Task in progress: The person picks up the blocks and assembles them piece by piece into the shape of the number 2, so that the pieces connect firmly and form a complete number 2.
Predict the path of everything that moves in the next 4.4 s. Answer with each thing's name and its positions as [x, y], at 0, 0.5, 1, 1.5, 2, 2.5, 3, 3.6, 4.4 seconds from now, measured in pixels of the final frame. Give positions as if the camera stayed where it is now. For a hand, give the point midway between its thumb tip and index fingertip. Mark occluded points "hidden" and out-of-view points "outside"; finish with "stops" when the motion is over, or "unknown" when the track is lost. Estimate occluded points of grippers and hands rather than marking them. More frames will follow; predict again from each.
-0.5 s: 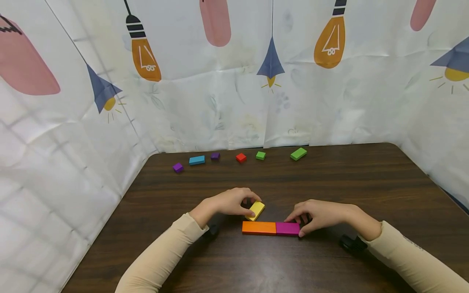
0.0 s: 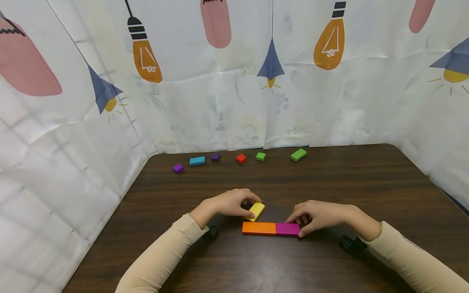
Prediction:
left hand: [251, 213] [252, 213] [252, 213] [251, 213] [246, 211] [241, 212] [239, 217] [240, 220] [241, 222]
right hand: [287, 232] [287, 234] [287, 233] [287, 234] [287, 223] [287, 197] [288, 175] [290, 159] [293, 153]

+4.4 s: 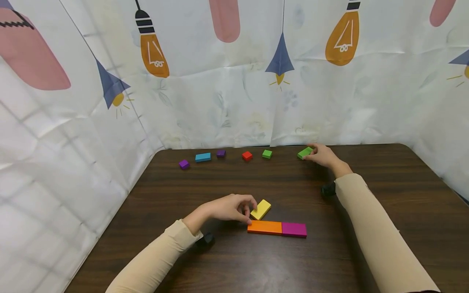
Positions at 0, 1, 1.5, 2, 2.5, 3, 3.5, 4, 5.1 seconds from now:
long green rectangular block: [306, 153] [306, 152] [304, 152] [302, 153] [298, 157] [295, 161] [294, 165] [291, 168] [281, 182]
right hand: [300, 151] [301, 153] [299, 153] [296, 154] [292, 158] [290, 161] [288, 165] [286, 170] [275, 184]

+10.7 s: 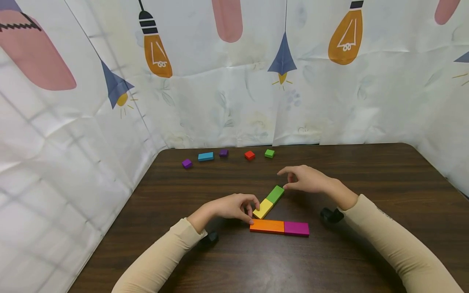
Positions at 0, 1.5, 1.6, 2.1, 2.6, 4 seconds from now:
right hand: [275, 183] [274, 156] [274, 156] [270, 154] stops

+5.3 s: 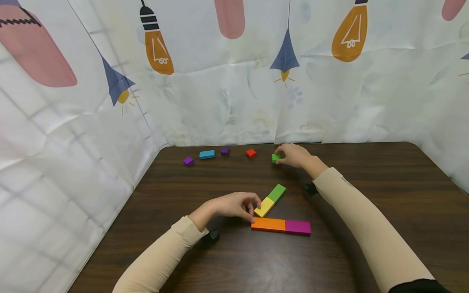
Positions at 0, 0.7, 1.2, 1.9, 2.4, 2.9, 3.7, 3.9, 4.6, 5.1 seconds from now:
small green square block: [276, 158] [276, 164] [280, 166] [283, 171] [284, 176] [285, 178] stops
right hand: [269, 159] [270, 165] [275, 168] [277, 173] [278, 179] [279, 182] stops

